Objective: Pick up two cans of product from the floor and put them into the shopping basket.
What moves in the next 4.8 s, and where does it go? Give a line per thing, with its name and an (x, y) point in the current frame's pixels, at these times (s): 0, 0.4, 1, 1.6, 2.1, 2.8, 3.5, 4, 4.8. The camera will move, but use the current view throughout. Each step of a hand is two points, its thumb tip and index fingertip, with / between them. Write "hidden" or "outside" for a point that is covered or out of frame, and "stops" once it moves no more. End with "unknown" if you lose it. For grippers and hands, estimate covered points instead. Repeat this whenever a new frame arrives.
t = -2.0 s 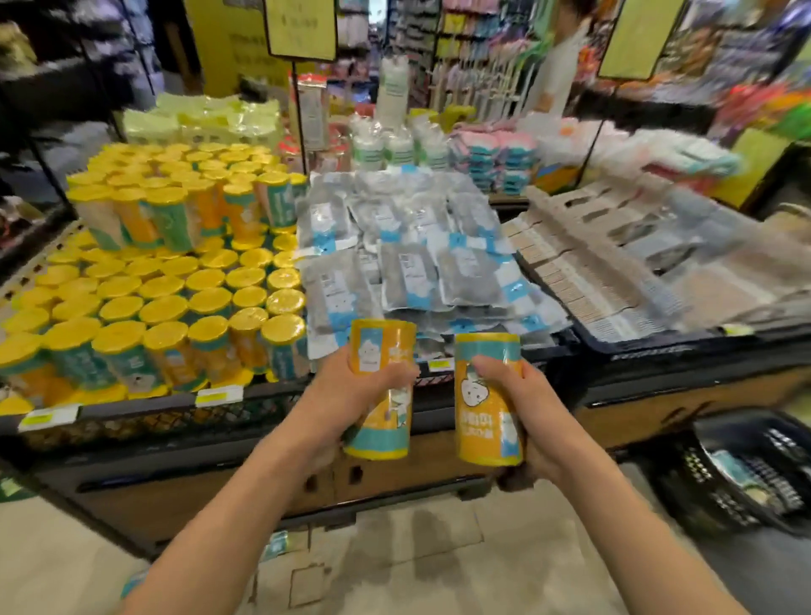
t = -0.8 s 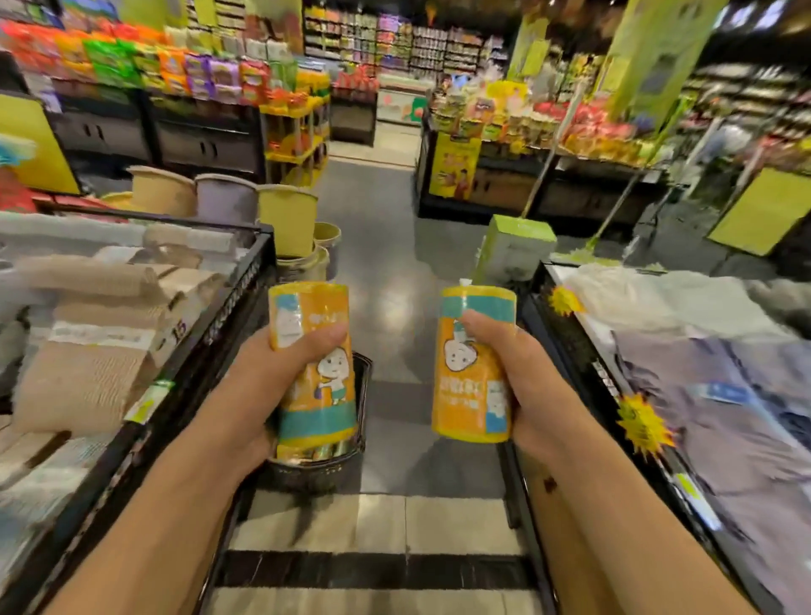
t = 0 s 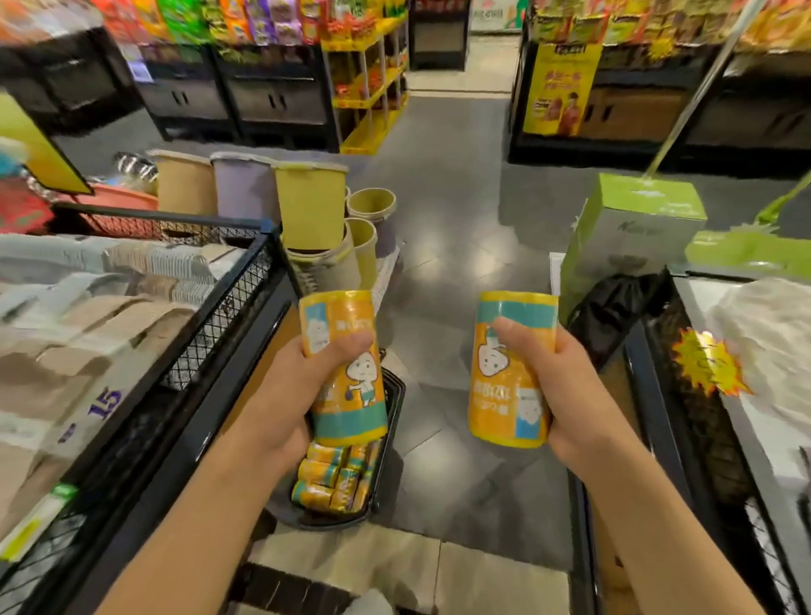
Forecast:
orange can with teal band: (343, 368) (329, 300) (279, 354) (319, 456) (305, 485) (305, 480) (310, 480) (310, 480) hidden
orange can with teal band: (513, 369) (428, 260) (331, 277) (343, 385) (352, 411) (346, 415) (353, 415) (353, 415) hidden
left hand: (374, 344)/(371, 335) (347, 269)/(336, 271) (277, 312)/(267, 339) (312, 430)/(305, 443) (305, 461)/(296, 482) (311, 459)/(290, 484) (302, 435)/(289, 445) (241, 451)/(226, 470) unknown
right hand: (497, 331)/(491, 326) (408, 232)/(415, 242) (308, 274)/(315, 277) (331, 390)/(336, 383) (339, 417)/(346, 406) (341, 419)/(343, 403) (320, 405)/(317, 405) (246, 417)/(240, 420) outside

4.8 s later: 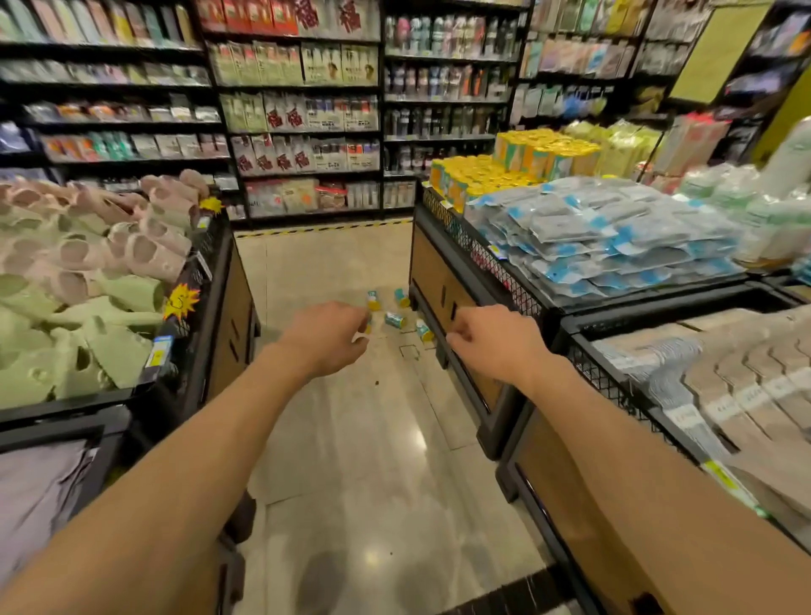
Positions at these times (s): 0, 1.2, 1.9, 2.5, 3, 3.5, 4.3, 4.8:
orange can with teal band: (349, 321) (349, 321) (349, 321) (349, 321) (349, 321) (349, 321) (352, 313) (351, 271)
teal can with yellow ends: (365, 322) (365, 322) (365, 322) (365, 322) (365, 322) (365, 322) (366, 318) (368, 274)
left hand: (368, 335)/(361, 327) (330, 188)/(327, 187) (339, 181)/(338, 182) (350, 187)/(349, 188) (349, 250)/(347, 250) (353, 317)/(347, 313) (357, 311)/(353, 313) (353, 270)/(355, 272)
right hand: (450, 330)/(457, 334) (363, 189)/(365, 192) (367, 175)/(370, 177) (369, 183)/(374, 186) (366, 248)/(376, 253) (362, 315)/(372, 319) (359, 313)/(368, 315) (363, 269)/(365, 272)

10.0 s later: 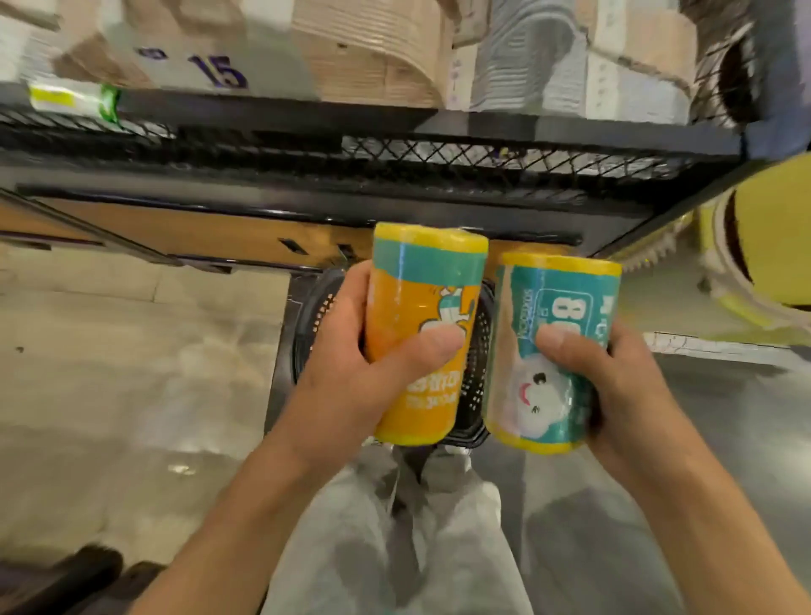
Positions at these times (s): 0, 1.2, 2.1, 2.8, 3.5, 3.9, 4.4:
orange can with teal band: (422, 334) (393, 327) (392, 325) (361, 345) (361, 345) hidden hidden
teal can with yellow ends: (550, 351) (458, 376) (442, 376) (384, 399) hidden hidden hidden
left hand: (450, 340)/(431, 276) (404, 338)/(381, 320) (402, 331)/(379, 314) (287, 328)/(278, 319) outside outside outside
right hand: (528, 351)/(519, 307) (436, 365)/(466, 360) (433, 356)/(453, 344) (328, 314)/(335, 308) outside outside outside

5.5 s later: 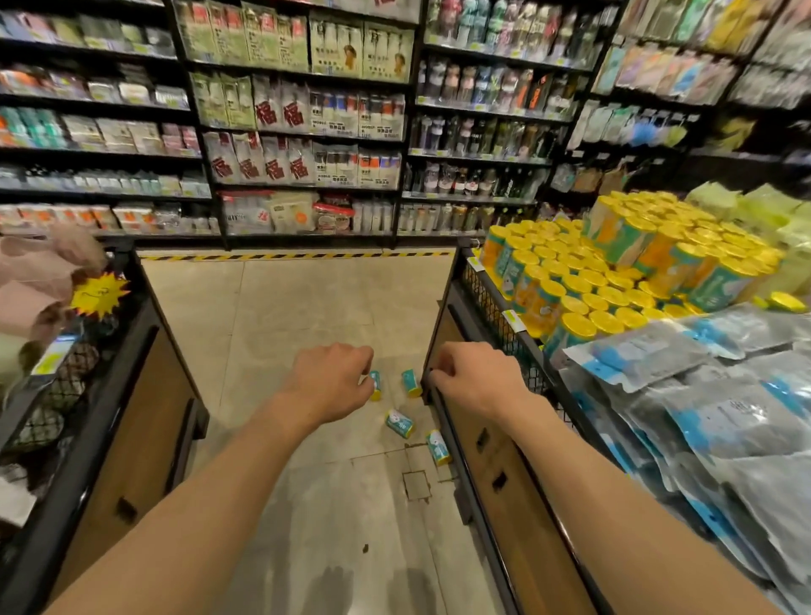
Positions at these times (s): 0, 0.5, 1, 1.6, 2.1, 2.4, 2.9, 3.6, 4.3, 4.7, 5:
teal can with yellow ends: (399, 424) (399, 424) (399, 424) (399, 424) (399, 424) (403, 424) (403, 425) (398, 399) (401, 348) (426, 255) (448, 197)
teal can with yellow ends: (438, 446) (438, 446) (438, 446) (438, 446) (438, 446) (437, 441) (439, 444) (427, 419) (431, 364) (461, 279) (481, 220)
left hand: (375, 371)/(363, 367) (391, 296)/(384, 292) (408, 294)/(410, 288) (396, 388)/(401, 377) (395, 427)/(404, 411) (399, 431)/(412, 413) (400, 432)/(408, 416) (406, 401)/(403, 392) (406, 350)/(410, 346) (432, 247)/(439, 255) (452, 184)/(467, 195)
right hand: (430, 370)/(440, 370) (435, 294)/(441, 297) (440, 300)/(450, 299) (425, 402)/(428, 402) (421, 441)/(436, 435) (425, 442)/(441, 432) (427, 446)/(443, 436) (418, 409)/(428, 408) (426, 356)/(424, 353) (459, 259)/(455, 259) (475, 186)/(479, 204)

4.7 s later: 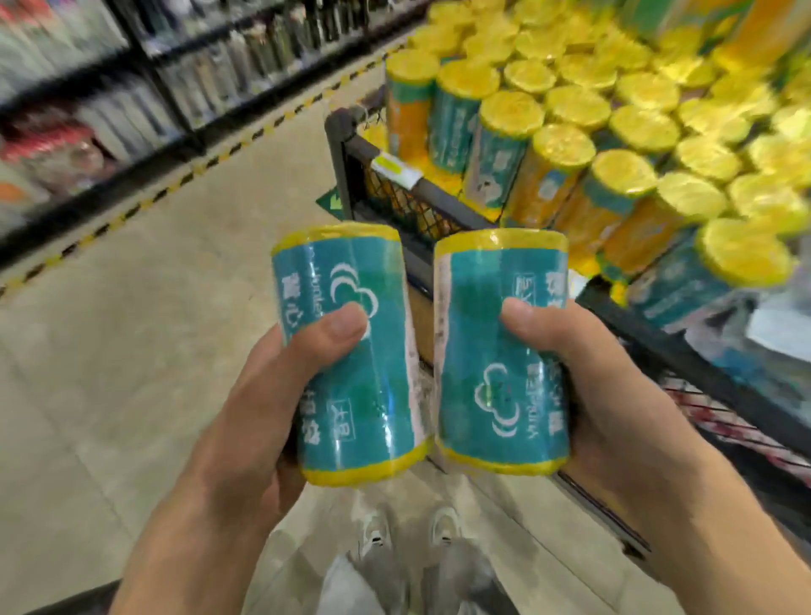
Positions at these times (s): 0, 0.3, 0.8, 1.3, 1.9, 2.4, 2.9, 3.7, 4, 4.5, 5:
teal can with yellow ends: (351, 353) hidden hidden hidden hidden hidden hidden hidden hidden hidden outside
teal can with yellow ends: (502, 351) hidden hidden hidden hidden hidden hidden hidden hidden outside outside

